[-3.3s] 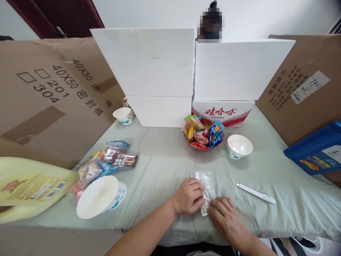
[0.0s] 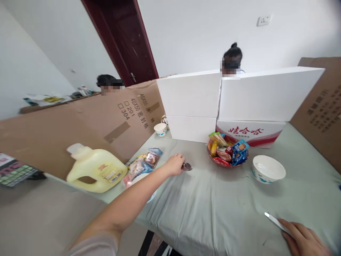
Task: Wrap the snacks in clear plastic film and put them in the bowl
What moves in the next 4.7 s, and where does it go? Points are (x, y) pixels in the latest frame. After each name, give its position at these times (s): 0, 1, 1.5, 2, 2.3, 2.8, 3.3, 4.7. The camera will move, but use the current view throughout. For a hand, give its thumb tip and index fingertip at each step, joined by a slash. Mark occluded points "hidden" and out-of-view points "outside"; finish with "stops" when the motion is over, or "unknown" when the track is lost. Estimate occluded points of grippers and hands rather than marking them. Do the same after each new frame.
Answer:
brown snack packet: (186, 166) (216, 202) (215, 205) (221, 206) (217, 206) (220, 203) (211, 205) (230, 141)
clear plastic film: (186, 166) (217, 201) (210, 203) (219, 203) (216, 220) (217, 226) (209, 220) (228, 212)
white utility knife: (285, 228) (274, 224) (285, 230) stops
left hand: (184, 171)/(184, 165) (211, 207)/(211, 190) (195, 194)/(195, 192) (215, 211)/(220, 202) (218, 247)/(212, 245) (212, 205)/(216, 201) (206, 188)/(210, 187) (212, 217)/(216, 201)
right hand: (282, 233)/(276, 221) (270, 222)/(263, 217) (228, 210)/(223, 203) (234, 217)/(229, 204) (233, 249)/(231, 252) (236, 220)/(230, 212) (215, 213)/(209, 196) (229, 141)/(232, 134)

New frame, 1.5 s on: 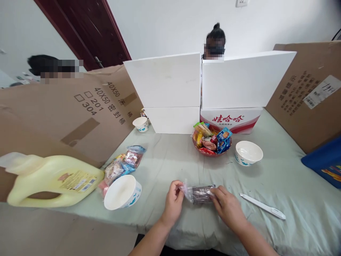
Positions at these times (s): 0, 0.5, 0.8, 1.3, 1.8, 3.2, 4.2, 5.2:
brown snack packet: (202, 194) (208, 194) (204, 194) (206, 191) (198, 194) (214, 130) stops
clear plastic film: (197, 193) (205, 194) (204, 208) (203, 215) (196, 211) (215, 198) (201, 199) (200, 210)
left hand: (182, 188)/(182, 185) (202, 201)/(206, 191) (206, 233)/(201, 231) (199, 195)/(203, 191) (192, 180)/(196, 178) (200, 205)/(203, 190) (190, 184)/(190, 171) (175, 200)/(180, 201)
right hand: (214, 196)/(210, 190) (219, 203)/(215, 192) (220, 230)/(219, 233) (222, 206)/(216, 199) (203, 201)/(196, 187) (213, 130)/(216, 122) (212, 197)/(213, 177) (227, 217)/(223, 221)

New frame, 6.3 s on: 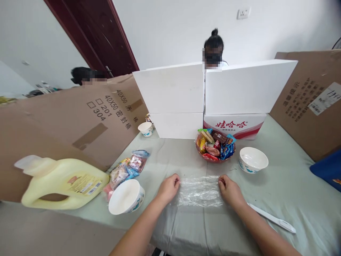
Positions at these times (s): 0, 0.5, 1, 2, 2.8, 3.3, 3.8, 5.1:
clear plastic film: (199, 191) (198, 194) (198, 193) (188, 196) (203, 204) (203, 200) (203, 198) (217, 213)
left hand: (178, 183)/(180, 183) (176, 188)/(178, 182) (191, 191)/(195, 184) (171, 206)/(169, 187) (171, 216)/(178, 215) (171, 201)/(174, 200) (175, 188)/(176, 188) outside/(228, 237)
right hand: (220, 181)/(218, 182) (220, 179)/(219, 175) (218, 179)/(217, 175) (208, 199)/(206, 182) (234, 234)/(229, 223) (234, 232)/(228, 217) (231, 200)/(231, 201) outside

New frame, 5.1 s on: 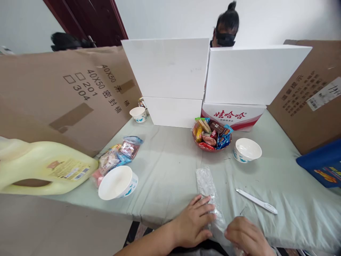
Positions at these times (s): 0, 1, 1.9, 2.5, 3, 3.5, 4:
clear plastic film: (209, 199) (208, 191) (209, 195) (205, 185) (207, 184) (204, 183) (200, 184)
left hand: (214, 238)/(218, 219) (207, 194)/(208, 191) (207, 195)/(211, 188) (198, 187)/(207, 171) (201, 187)/(206, 181) (199, 182)/(203, 177) (194, 175)/(198, 174)
right hand: (233, 244)/(224, 237) (207, 178)/(206, 171) (212, 219)/(206, 210) (210, 177)/(205, 176) (211, 172)/(210, 172) (201, 205)/(203, 179) (201, 200)/(197, 180)

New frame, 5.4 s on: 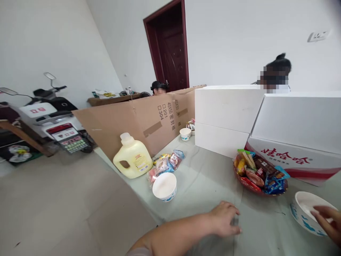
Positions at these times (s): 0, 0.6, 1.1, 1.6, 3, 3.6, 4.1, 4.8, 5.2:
blue snack packet: (179, 153) (180, 157) (239, 218) (240, 225) (252, 231) (251, 234) (261, 241) (257, 233) (245, 160)
clear plastic film: (179, 153) (180, 157) (239, 218) (239, 225) (257, 235) (249, 239) outside outside (235, 233)
white utility knife: hidden hidden outside (256, 240) outside stops
left hand: (237, 226)/(239, 216) (188, 150)/(186, 147) (236, 206)/(235, 197) (234, 221)/(236, 209) (238, 240)/(245, 242) (234, 225)/(237, 229) (255, 251)/(262, 233) (250, 234)/(265, 229) (243, 166)/(247, 158)

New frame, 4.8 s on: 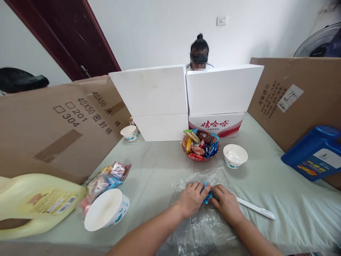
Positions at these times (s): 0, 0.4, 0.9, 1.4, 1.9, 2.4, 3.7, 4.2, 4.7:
blue snack packet: (207, 193) (188, 140) (192, 141) stops
clear plastic film: (202, 217) (196, 202) (201, 213) (198, 217) (200, 208) (196, 204) (192, 204) (189, 202) (196, 203)
left hand: (203, 197)/(211, 187) (187, 146)/(188, 138) (208, 180)/(209, 177) (192, 189)/(193, 177) (169, 254)/(179, 228) (164, 206)/(166, 209) (203, 221)/(203, 192) (170, 207)/(171, 195) (164, 223)/(172, 219)
right hand: (212, 195)/(209, 191) (212, 193)/(209, 192) (212, 193)/(210, 194) (204, 192)/(203, 178) (231, 255)/(216, 224) (227, 213)/(223, 214) (205, 209)/(203, 189) (205, 209)/(204, 188) (224, 234)/(219, 219)

